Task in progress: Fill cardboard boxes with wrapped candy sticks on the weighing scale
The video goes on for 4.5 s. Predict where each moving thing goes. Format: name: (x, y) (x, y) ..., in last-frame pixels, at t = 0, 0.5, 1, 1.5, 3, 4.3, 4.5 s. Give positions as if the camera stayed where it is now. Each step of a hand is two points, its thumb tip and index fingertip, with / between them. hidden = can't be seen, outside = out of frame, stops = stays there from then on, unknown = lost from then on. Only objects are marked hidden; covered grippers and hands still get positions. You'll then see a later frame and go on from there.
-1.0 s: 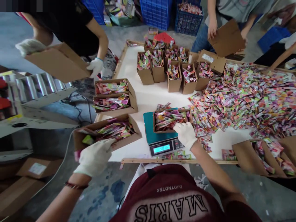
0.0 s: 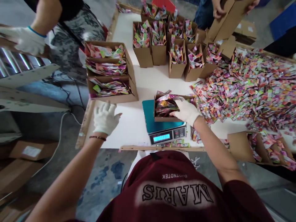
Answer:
open cardboard box of candy sticks: (173, 108) (175, 110) (177, 110) (180, 113) (177, 109) (110, 101) (100, 100)
open cardboard box of candy sticks: (194, 62) (194, 62) (194, 62) (194, 62) (194, 62) (199, 77) (184, 89)
left hand: (122, 114)/(116, 106) (134, 131)/(133, 127) (174, 112)/(170, 106) (188, 105)/(185, 104) (163, 121)/(165, 119) unknown
right hand: (171, 111)/(173, 101) (212, 106)/(211, 105) (187, 113)/(183, 108) (205, 108)/(202, 105) (200, 123)/(198, 120) (198, 84)/(199, 85) (196, 104)/(198, 105)

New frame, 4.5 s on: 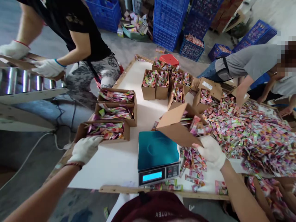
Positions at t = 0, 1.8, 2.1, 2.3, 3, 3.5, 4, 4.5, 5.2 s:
open cardboard box of candy sticks: (103, 132) (109, 130) stops
open cardboard box of candy sticks: (183, 126) (170, 149) (169, 154) stops
handful of wrapped candy sticks: hidden hidden hidden hidden hidden hidden (199, 163) (172, 142) (172, 148)
left hand: (99, 141)/(103, 143) (157, 149)/(154, 136) (141, 157)/(141, 147) (123, 171)/(124, 165) (137, 174)/(136, 168) (129, 176)/(128, 168) (135, 179)/(133, 171) (139, 183)/(137, 173) (139, 174)/(138, 165)
right hand: (193, 143)/(195, 144) (171, 153)/(167, 150) (184, 152)/(181, 143) (201, 148)/(201, 146) (207, 158)/(204, 155) (196, 154)/(196, 150) (196, 169)/(197, 162) (186, 165)/(184, 153) (176, 187)/(177, 178)

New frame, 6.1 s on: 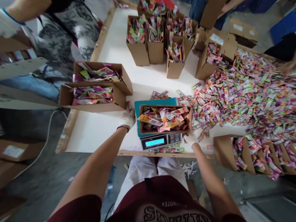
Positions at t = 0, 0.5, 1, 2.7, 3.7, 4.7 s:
open cardboard box of candy sticks: (165, 120) (165, 120) (165, 120) (164, 115) (72, 131) (93, 100)
open cardboard box of candy sticks: (175, 58) (175, 58) (175, 58) (175, 58) hidden (163, 116)
right hand: (184, 125)/(186, 122) (204, 130)/(201, 130) (202, 124)/(198, 117) (203, 122)/(203, 117) unknown

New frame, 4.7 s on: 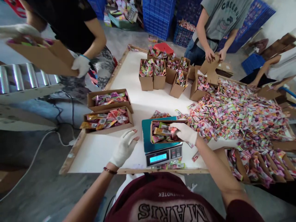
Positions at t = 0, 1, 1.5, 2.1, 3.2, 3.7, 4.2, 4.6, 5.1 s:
open cardboard box of candy sticks: (168, 132) (171, 131) (171, 131) (170, 132) (169, 132) (174, 133) stops
handful of wrapped candy sticks: hidden hidden hidden hidden (176, 130) (210, 123) (217, 135) (201, 134) (211, 141)
left hand: (137, 138)/(137, 132) (144, 168)/(142, 165) (154, 146)/(153, 140) (143, 151)/(144, 150) (154, 152)/(154, 149) (159, 145)/(160, 143) (167, 140)/(167, 138) (172, 139)/(171, 139) (166, 143)/(166, 142)

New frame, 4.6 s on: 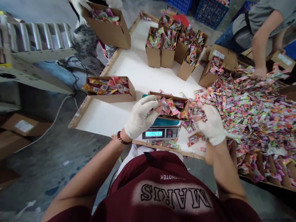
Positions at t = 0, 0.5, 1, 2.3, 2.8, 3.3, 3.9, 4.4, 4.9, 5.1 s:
open cardboard box of candy sticks: (168, 107) (168, 107) (161, 110) (111, 90) stops
open cardboard box of candy sticks: (214, 153) (214, 153) (220, 148) (168, 112) stops
handful of wrapped candy sticks: (198, 115) (208, 123) hidden hidden hidden hidden hidden hidden hidden hidden
handful of wrapped candy sticks: hidden hidden hidden hidden hidden (214, 122) (163, 111) (169, 111) hidden hidden
left hand: (162, 109)/(161, 110) (155, 113)/(156, 112) (154, 118)/(159, 120) (115, 104)/(112, 99) (121, 128)/(120, 126) (153, 109)/(157, 102) (135, 118)/(136, 109) (132, 127)/(133, 121) (135, 127)/(137, 122) (156, 118)/(159, 115)
right hand: (194, 116)/(197, 110) (209, 120)/(209, 122) (215, 149)/(217, 148) unknown

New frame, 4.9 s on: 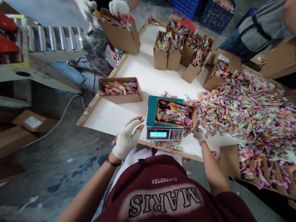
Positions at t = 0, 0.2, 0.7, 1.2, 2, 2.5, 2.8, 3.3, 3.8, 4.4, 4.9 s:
open cardboard box of candy sticks: (176, 113) (176, 113) (175, 113) (176, 112) (177, 112) (177, 112) (174, 112) (176, 112) (178, 111) (131, 115) (109, 102)
open cardboard box of candy sticks: (194, 67) (194, 67) (194, 67) (194, 67) (194, 67) (194, 67) (194, 67) (194, 67) (194, 67) (184, 84) (184, 80)
left hand: (143, 126)/(145, 121) (163, 117)/(166, 115) (181, 113)/(181, 110) (160, 111)/(161, 110) (153, 110)/(154, 109) (160, 112)/(161, 110) (153, 114)/(154, 113) (157, 111)/(158, 109) (173, 110)/(173, 109) (126, 129)/(132, 128) (104, 113)/(109, 113)

